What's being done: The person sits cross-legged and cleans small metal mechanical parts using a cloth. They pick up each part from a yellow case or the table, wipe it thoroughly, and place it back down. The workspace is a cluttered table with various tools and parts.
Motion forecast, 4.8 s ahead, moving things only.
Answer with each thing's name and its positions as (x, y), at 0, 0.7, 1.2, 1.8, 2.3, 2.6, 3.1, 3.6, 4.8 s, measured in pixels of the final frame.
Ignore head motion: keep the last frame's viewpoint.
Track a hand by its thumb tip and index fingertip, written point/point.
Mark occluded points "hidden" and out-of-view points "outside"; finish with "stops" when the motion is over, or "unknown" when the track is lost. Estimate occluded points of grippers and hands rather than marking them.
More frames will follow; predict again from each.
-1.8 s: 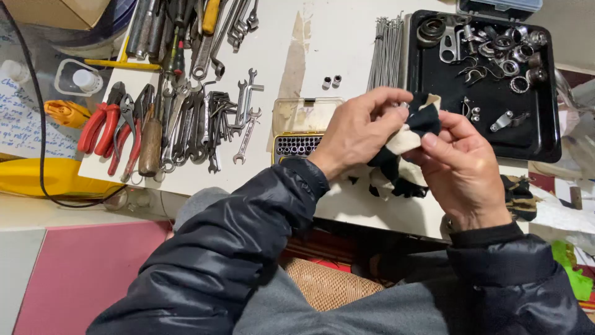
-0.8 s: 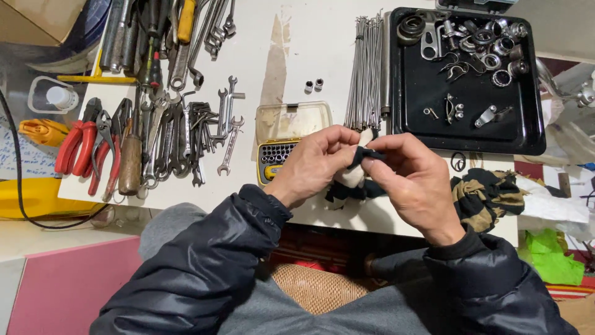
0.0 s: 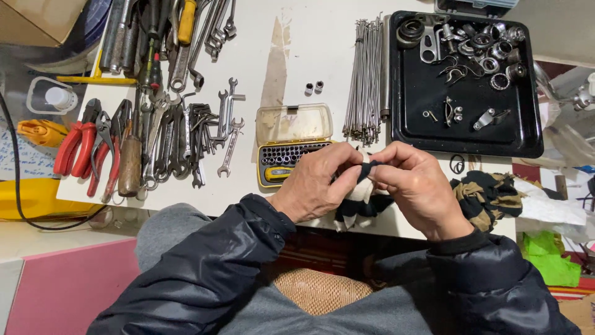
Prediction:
black and cream striped cloth: (361, 193) (376, 161) (356, 169) (356, 183) (364, 190) (357, 187) (375, 175) (353, 172) (356, 184)
left hand: (360, 167)/(361, 164) (345, 151)/(346, 149) (339, 154)/(344, 155) (349, 158)/(347, 159) (359, 169)/(357, 170) (351, 175)/(352, 174) (343, 156)/(345, 159) (344, 158)/(344, 163) (348, 168)/(349, 167)
right hand: (371, 174)/(370, 161) (399, 143)/(401, 128) (352, 176)/(352, 148) (357, 171)/(360, 163) (370, 171)/(379, 170) (355, 185)/(359, 176) (390, 150)/(389, 148) (366, 170)/(351, 164) (357, 177)/(356, 175)

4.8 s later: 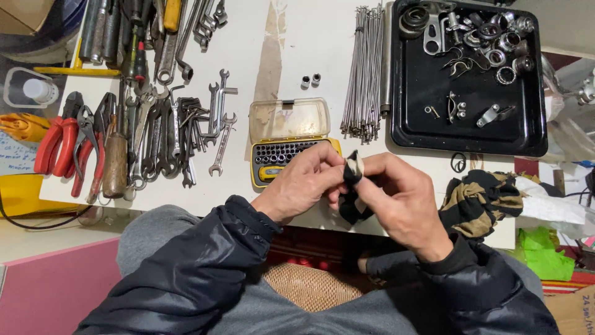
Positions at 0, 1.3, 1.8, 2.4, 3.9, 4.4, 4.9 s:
black and cream striped cloth: (353, 188) (359, 195) (364, 191) (358, 170) (371, 170) (368, 169) (367, 174)
left hand: (346, 171)/(347, 169) (352, 179)/(352, 174) (350, 169)/(349, 167) (346, 165)/(351, 168) (351, 159)/(358, 164) (347, 160)/(354, 161) (354, 169)/(357, 168)
right hand: (354, 181)/(354, 179) (365, 174)/(364, 173) (376, 165)/(378, 163) (360, 176)/(356, 164) (374, 165)/(376, 159) (371, 164)/(374, 157) (367, 167)/(367, 154)

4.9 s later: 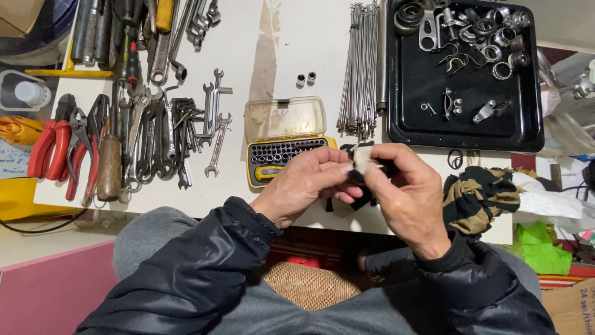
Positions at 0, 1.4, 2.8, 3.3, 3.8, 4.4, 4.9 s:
black and cream striped cloth: (364, 172) (351, 178) (350, 177) (346, 181) (351, 178) (359, 189) (353, 188)
left hand: (351, 167)/(354, 166) (344, 165)/(345, 160) (352, 175)/(352, 176) (347, 174)/(351, 173) (351, 175)/(358, 168) (350, 178)/(348, 164) (344, 171)/(336, 167)
right hand: (364, 165)/(364, 151) (352, 185)/(353, 157) (356, 178)/(351, 163) (352, 180)/(346, 167) (359, 176)/(356, 162) (365, 165)/(361, 156) (361, 170)/(356, 158)

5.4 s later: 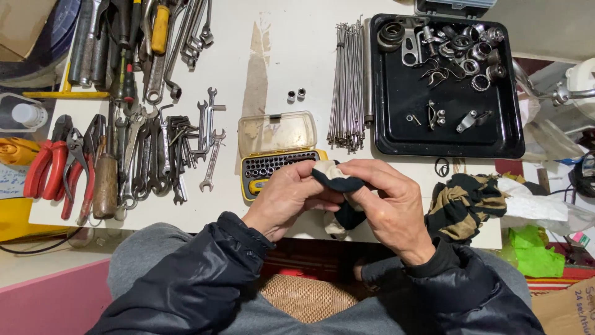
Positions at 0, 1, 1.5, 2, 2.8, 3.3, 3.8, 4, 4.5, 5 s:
black and cream striped cloth: (341, 192) (342, 193) (343, 192) (336, 193) (344, 200) (341, 197) (341, 200) (346, 207) (341, 204) (351, 202)
left hand: (337, 179)/(338, 175) (338, 186)/(336, 185) (340, 180)/(342, 180) (335, 177)/(337, 182) (337, 183)/(335, 183) (332, 189)/(334, 188) (333, 191)/(329, 191) (338, 187)/(332, 190) (335, 191)/(327, 192) (341, 186)/(346, 175)
right hand: (346, 182)/(342, 168) (348, 179)/(340, 169) (349, 177)/(343, 170) (341, 182)/(334, 170) (349, 187)/(348, 183) (347, 198)/(344, 192) (350, 201)/(341, 190) (348, 193)/(349, 189) (351, 203)/(344, 193) (348, 184)/(357, 184)

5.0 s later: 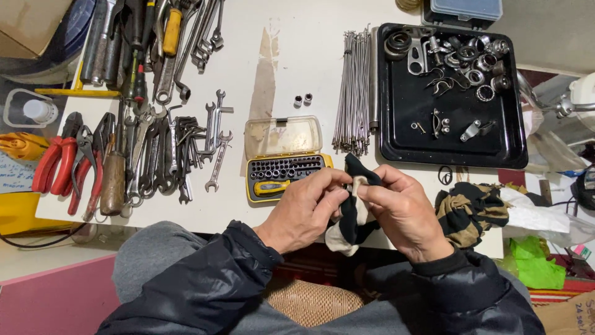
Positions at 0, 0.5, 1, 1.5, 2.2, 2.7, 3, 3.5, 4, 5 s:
black and cream striped cloth: (353, 207) (347, 208) (346, 205) (345, 211) (349, 213) (347, 216) (349, 210) (346, 217) (343, 213) (343, 210)
left hand: (344, 191)/(350, 181) (337, 183)/(339, 191) (334, 180)/(340, 178) (336, 185)/(340, 181) (337, 188)/(339, 193) (335, 186)/(341, 183) (331, 181)/(343, 175) (340, 189)/(338, 187) (335, 188)/(336, 183) (331, 180)/(334, 186)
right hand: (351, 190)/(360, 190) (351, 193)/(352, 188) (347, 188)/(346, 165) (349, 195)/(341, 181) (350, 201)/(342, 190) (346, 200)/(340, 188) (352, 192)/(350, 174) (342, 198)/(340, 178) (339, 195)/(336, 182) (335, 195)/(341, 173)

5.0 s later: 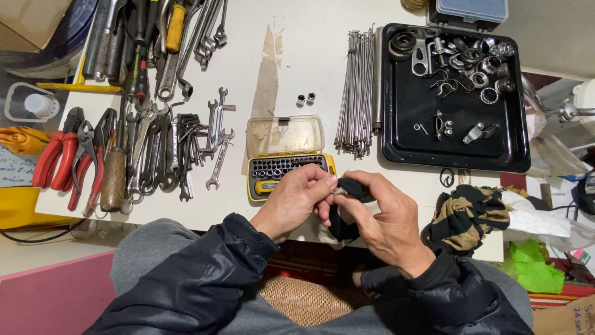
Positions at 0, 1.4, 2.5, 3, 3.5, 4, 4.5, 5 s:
black and cream striped cloth: (347, 209) (346, 225) (348, 222) (347, 219) (347, 223) (352, 213) (359, 213) (363, 211)
small chrome socket: hidden hidden (344, 188) (342, 187) (337, 183) (332, 178) (306, 135) (287, 104)
left hand: (334, 179)/(337, 185) (344, 188)/(342, 196) (345, 193)/(349, 185) (340, 180)/(343, 182) (344, 186)/(349, 195) (330, 172)/(339, 169) (299, 118)/(299, 110) (292, 105)/(292, 96)
right hand: (339, 193)/(345, 171) (345, 208)/(353, 202) (352, 196)/(357, 194) (357, 195)/(353, 179) (353, 200)/(352, 186) (368, 185)/(367, 174) (372, 189)/(370, 178) (375, 189)/(370, 178)

